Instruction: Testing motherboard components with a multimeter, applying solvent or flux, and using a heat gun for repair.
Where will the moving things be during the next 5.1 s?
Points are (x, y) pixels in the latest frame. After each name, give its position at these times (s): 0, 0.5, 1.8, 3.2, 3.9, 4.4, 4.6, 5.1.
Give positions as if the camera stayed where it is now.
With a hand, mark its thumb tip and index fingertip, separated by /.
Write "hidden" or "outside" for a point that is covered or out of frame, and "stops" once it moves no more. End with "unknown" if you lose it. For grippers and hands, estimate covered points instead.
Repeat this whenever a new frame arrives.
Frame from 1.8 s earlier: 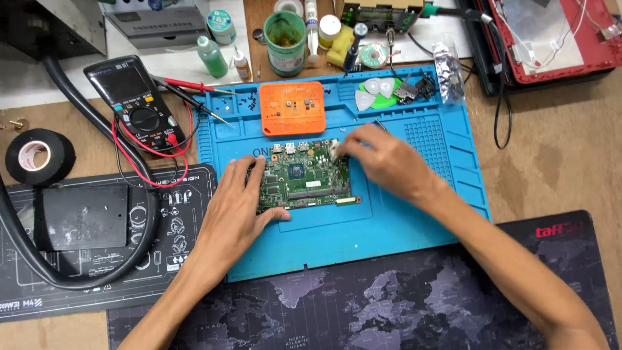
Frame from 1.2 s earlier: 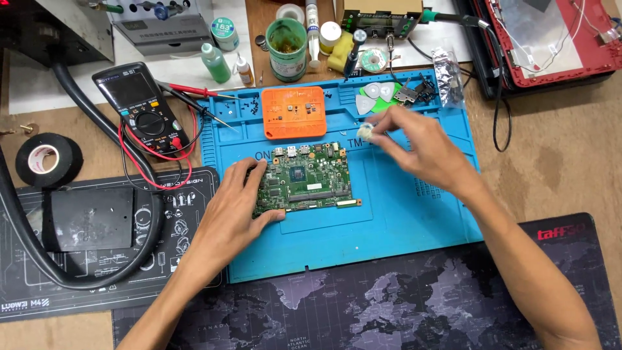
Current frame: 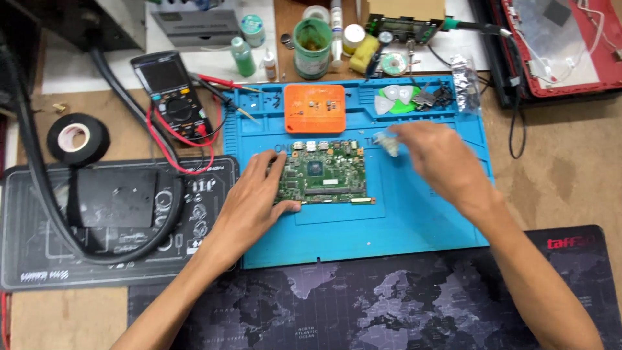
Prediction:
crumpled white tissue: (387, 143) (400, 148) stops
black digital multimeter: (173, 98) (170, 96) (172, 99) (162, 99) (159, 101) stops
red multimeter probe: (215, 81) (215, 81) (215, 81) (215, 81) (215, 81) (214, 81) (207, 72) (185, 48)
black multimeter probe: (222, 97) (222, 97) hidden hidden hidden (216, 89) (216, 86) (181, 42)
left hand: (299, 205)/(285, 156) (179, 110)/(180, 99) (134, 97)/(130, 56) (135, 98)/(126, 56) (132, 100)/(126, 56) (108, 92)/(102, 51) (100, 89)/(96, 52) (79, 85)/(76, 49)
right hand: (402, 139)/(392, 140) (217, 129)/(215, 129) (175, 114)/(171, 111) (175, 111)/(192, 119) (176, 109)/(191, 122) (220, 89)/(225, 75) (220, 92)/(223, 78) (190, 54)/(195, 52)

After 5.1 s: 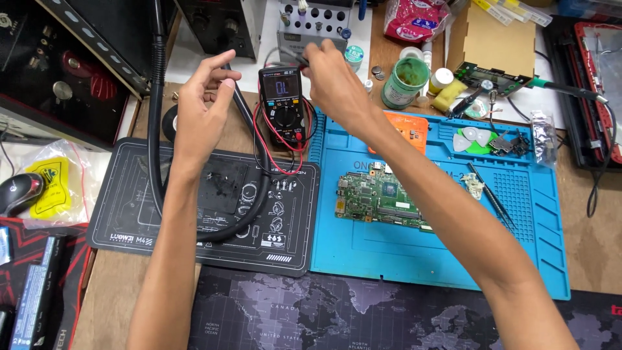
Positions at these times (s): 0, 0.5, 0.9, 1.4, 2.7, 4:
red multimeter probe: (303, 64) (331, 116) (366, 84) (253, 118) (401, 236) (408, 213)
black multimeter probe: (299, 59) (335, 112) (377, 53) hidden (408, 228) (464, 243)
left hand: (228, 80)/(235, 52) (238, 80)/(241, 60) (261, 91)/(274, 69) (269, 110)/(223, 21) (297, 108)/(249, 80) (401, 202)/(415, 199)
right hand: (305, 70)/(309, 69) (335, 132)/(344, 145) (360, 74)/(355, 36) (301, 134)/(248, 114) (398, 247)/(392, 241) (435, 247)/(444, 230)

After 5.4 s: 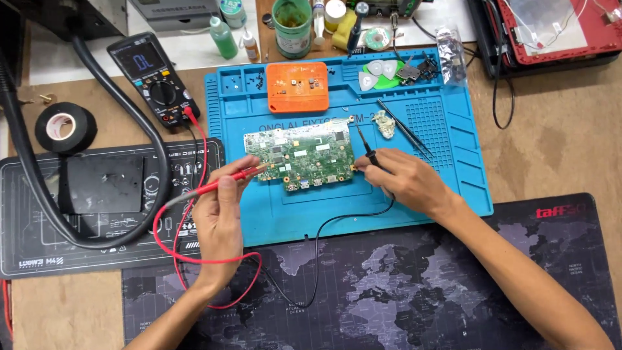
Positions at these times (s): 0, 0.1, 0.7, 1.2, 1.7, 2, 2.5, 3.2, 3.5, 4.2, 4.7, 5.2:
red multimeter probe: (231, 179) (238, 178) (297, 151) (307, 169) (309, 167) (309, 167) (309, 168) (308, 165) (309, 166) (310, 166) (303, 161) (240, 109)
black multimeter probe: (374, 160) (387, 159) (401, 169) (400, 184) (391, 187) (391, 187) (391, 187) (393, 185) (392, 186) (391, 187) (400, 182) (385, 122)
metal needle probe tip: (363, 138) (379, 137) (360, 168) (359, 175) (354, 176) (353, 176) (353, 175) (353, 175) (353, 176) (353, 177) (359, 172) (341, 128)
metal needle probe tip: (275, 166) (284, 170) (336, 158) (339, 175) (339, 172) (339, 172) (340, 172) (338, 172) (339, 171) (339, 172) (334, 170) (284, 121)
left hand: (224, 178)/(251, 158) (246, 171)/(273, 161) (303, 149)/(320, 151) (326, 171)/(330, 172) (326, 169)/(331, 170) (327, 169)/(332, 170) (327, 169)/(332, 171) (326, 167)/(330, 169) (327, 169)/(332, 171) (327, 167)/(333, 170) (325, 164)/(328, 165) (264, 109)/(264, 111)
right hand: (364, 173)/(377, 180) (367, 171)/(389, 181) (375, 170)/(369, 162) (374, 180)/(369, 176) (366, 182)/(365, 179) (367, 183)/(365, 181) (367, 182)/(364, 180) (368, 180)/(363, 180) (368, 180)/(363, 180) (365, 183)/(364, 180) (371, 177)/(367, 175) (362, 122)/(356, 123)

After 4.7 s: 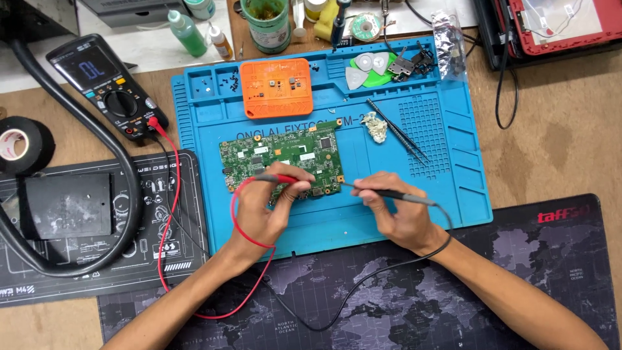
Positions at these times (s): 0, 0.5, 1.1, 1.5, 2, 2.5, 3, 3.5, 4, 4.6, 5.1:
red multimeter probe: (282, 179) (205, 126) (201, 116) (206, 118) stops
black multimeter probe: (391, 194) (372, 130) (354, 143) (344, 148) (330, 151) (388, 195) (386, 194) (383, 194) stops
metal needle probe tip: (346, 185) (325, 137) (312, 149) (306, 152) (293, 155) (345, 191) (345, 188) (343, 187) stops
metal needle probe tip: (317, 187) (257, 136) (241, 135) (243, 136) (244, 136) (247, 136) stops
left hand: (307, 181)/(310, 182) (232, 125)/(233, 126) (226, 120)/(229, 121) (230, 121)/(233, 123) stops
right hand: (359, 190)/(355, 187) (347, 130)/(341, 130) (329, 142)/(326, 141) (319, 149)/(317, 147) (304, 151)/(301, 150) (360, 190)/(359, 189) (359, 188)/(359, 189) (356, 187)/(355, 189) (355, 189)/(355, 189) (355, 186)/(353, 187) (352, 186)/(350, 186)

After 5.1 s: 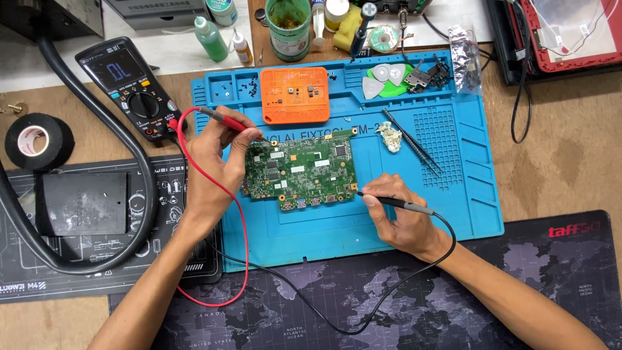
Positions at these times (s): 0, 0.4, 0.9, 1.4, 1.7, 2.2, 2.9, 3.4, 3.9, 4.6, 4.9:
red multimeter probe: (230, 122) (232, 123) (220, 194) (227, 212) (227, 216) (226, 217) (224, 218) (225, 218) (224, 217) (224, 159) (165, 144)
black multimeter probe: (393, 201) (392, 198) (395, 199) (330, 148) (312, 125) (305, 129) (307, 129) (305, 131) (303, 131) (310, 186) (313, 199)
metal needle probe tip: (354, 192) (353, 191) (355, 189) (290, 158) (275, 141) (270, 142) (271, 143) (271, 144) (270, 143) (262, 149) (209, 124)
metal needle probe tip: (268, 140) (269, 141) (270, 185) (271, 201) (271, 201) (269, 200) (269, 200) (268, 200) (268, 200) hidden hidden
left hand: (254, 126)/(254, 128) (254, 126)/(254, 128) (245, 189)/(249, 187) (247, 208)/(252, 204) (248, 208)/(253, 208) (246, 208)/(253, 208) (246, 210)/(251, 209) (246, 208)/(250, 210) (245, 210)/(250, 209) (267, 157)/(278, 156) (211, 123)/(224, 126)
right hand: (365, 194)/(364, 194) (365, 192)/(364, 191) (368, 192)/(365, 188) (307, 151)/(301, 149) (288, 130)/(286, 130) (280, 135)/(281, 136) (284, 134)/(286, 136) (283, 137)/(285, 138) (282, 137)/(284, 138) (309, 196)/(292, 190) (317, 208)/(301, 210)

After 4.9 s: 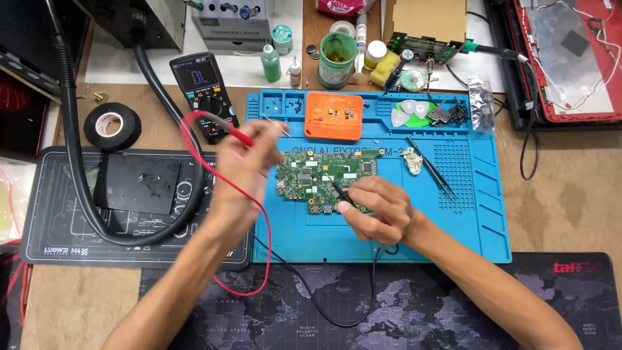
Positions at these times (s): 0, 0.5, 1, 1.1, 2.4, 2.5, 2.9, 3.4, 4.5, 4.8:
red multimeter probe: (240, 136) (236, 153) (229, 159) (234, 156) (247, 167) (245, 164) (265, 182) (286, 196) stops
black multimeter probe: (348, 201) (313, 131) (310, 144) (304, 156) (331, 196) (332, 193) (356, 171) (361, 189) (339, 168) (333, 164)
metal needle probe tip: hidden hidden (271, 159) (279, 157) (276, 129) stops
left hand: (279, 124)/(286, 129) (269, 143)/(277, 134) (221, 148)/(253, 137) (229, 145)/(259, 138) (265, 163)/(272, 158) (262, 161)/(269, 155) (283, 183)/(287, 179) (302, 197)/(307, 197) (303, 200)/(308, 202) (303, 200)/(307, 203)
right hand: (350, 210)/(336, 209) (292, 135)/(302, 142) (280, 152)/(292, 157) (279, 163)/(291, 167) (313, 184)/(308, 176) (314, 178)/(310, 169) (335, 166)/(337, 155) (347, 185)/(342, 184) (324, 170)/(324, 171) (321, 169)/(319, 169)

